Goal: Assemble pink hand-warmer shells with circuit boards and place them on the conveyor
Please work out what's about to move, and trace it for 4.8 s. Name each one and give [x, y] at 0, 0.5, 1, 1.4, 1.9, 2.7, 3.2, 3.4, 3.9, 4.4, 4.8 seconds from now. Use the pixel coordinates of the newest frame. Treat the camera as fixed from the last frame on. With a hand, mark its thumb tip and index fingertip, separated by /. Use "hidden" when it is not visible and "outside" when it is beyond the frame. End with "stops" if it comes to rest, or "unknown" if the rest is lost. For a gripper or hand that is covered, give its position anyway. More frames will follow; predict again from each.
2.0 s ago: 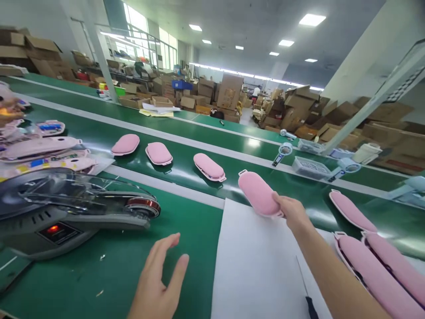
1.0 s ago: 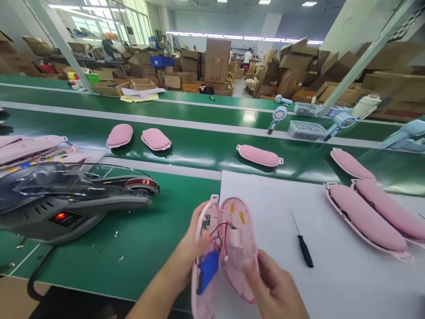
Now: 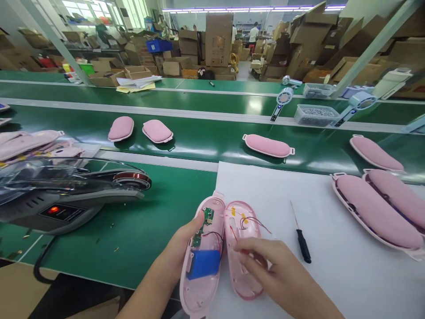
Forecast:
pink hand-warmer shell: [222, 253] [221, 261] [224, 261] [227, 260] [232, 258] [229, 268] [228, 268] [229, 267] [243, 258] [251, 258] [244, 253]
black-handled screwdriver: [301, 237] [301, 237] [301, 237] [301, 237] [301, 237] [301, 237] [301, 237] [301, 237] [301, 237] [284, 245] [266, 254]
left hand: [206, 208]/[230, 220] [206, 212]/[227, 206] [214, 216]/[228, 206] [215, 222]/[235, 217] [209, 209]/[239, 217] [218, 215]/[240, 214] [218, 220]/[234, 206] [219, 223]/[234, 205] [221, 204]/[241, 218] [219, 203]/[239, 212] [221, 202]/[244, 211]
right hand: [241, 256]/[229, 254] [222, 226]/[221, 222] [231, 223]/[230, 239] [229, 232]/[233, 245] [251, 224]/[241, 218] [232, 228]/[230, 246] [237, 237]/[248, 248] [239, 238]/[246, 250] [287, 227]/[296, 218] unknown

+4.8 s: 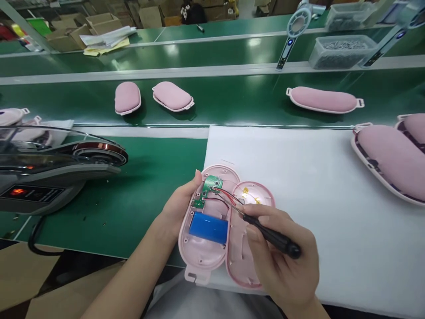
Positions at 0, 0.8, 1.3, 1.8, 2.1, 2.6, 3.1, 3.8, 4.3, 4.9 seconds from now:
black-handled screwdriver: [256, 225] [221, 231] [246, 225] [233, 234] [232, 233] [247, 235] [244, 231] [246, 229] [245, 228] [307, 203]
left hand: [207, 170]/[235, 179] [205, 171]/[238, 182] [205, 171]/[235, 182] [205, 172]/[236, 181] [206, 171]/[236, 182] [204, 171]/[233, 180] [204, 171]/[236, 181] [205, 171]/[234, 181] [204, 171]/[235, 183] [225, 196]/[226, 179]
right hand: [249, 231]/[263, 222] [219, 231]/[218, 234] [243, 232]/[247, 224] [229, 236]/[233, 234] [232, 232]/[232, 232] [242, 234]/[242, 239] [242, 226]/[239, 233] [245, 226]/[239, 232] [246, 232]/[239, 239] [280, 231]/[279, 216]

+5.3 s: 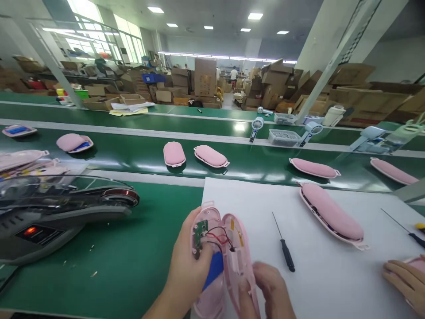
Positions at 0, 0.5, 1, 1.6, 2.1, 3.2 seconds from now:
pink hand-warmer shell: [222, 263] [217, 266] [219, 267] [215, 265] [215, 260] [215, 258]
left hand: [202, 241]/[204, 213] [209, 246]/[213, 252] [199, 249]/[211, 219] [209, 238]/[213, 250] [208, 234]/[214, 230] [202, 237]/[203, 216]

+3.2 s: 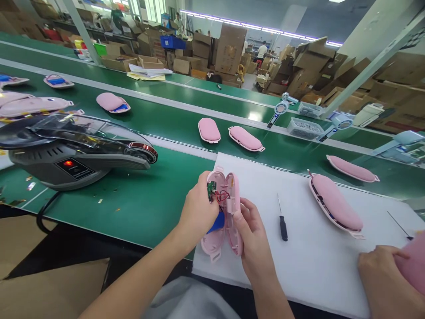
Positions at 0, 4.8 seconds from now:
pink hand-warmer shell: [223, 213] [207, 231]
left hand: [213, 196]/[216, 179] [232, 187]/[233, 211]
right hand: [236, 210]/[233, 199] [226, 212]/[225, 196]

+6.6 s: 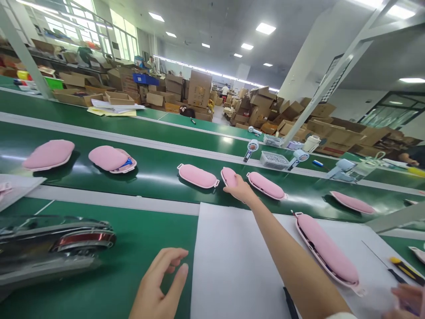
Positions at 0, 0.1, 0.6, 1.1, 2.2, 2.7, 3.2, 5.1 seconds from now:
pink hand-warmer shell: [228, 177] [226, 200] outside outside outside outside outside outside
left hand: [189, 260]/[188, 257] [191, 262]/[186, 246] [203, 290]/[218, 269] unknown
right hand: [226, 187]/[233, 177] [218, 222]/[230, 196] outside/[233, 314] outside/[239, 318] outside unknown

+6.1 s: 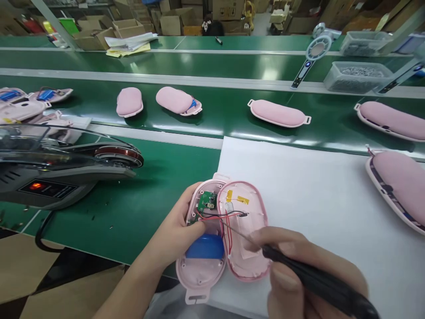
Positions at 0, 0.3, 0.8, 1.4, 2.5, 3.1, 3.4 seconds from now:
black-handled screwdriver: [286, 262] [256, 241] [243, 234] [234, 240] [230, 252] [233, 242] [230, 240]
left hand: [218, 222]/[213, 186] [218, 223]/[212, 185] [213, 221]/[213, 186] [212, 219]/[212, 185] [206, 220]/[212, 182] stops
right hand: [282, 261]/[291, 252] [248, 245]/[257, 234] [236, 238]/[241, 226] [228, 242]/[229, 231] [234, 244]/[217, 240] [228, 240]/[221, 235] [232, 239]/[224, 233]

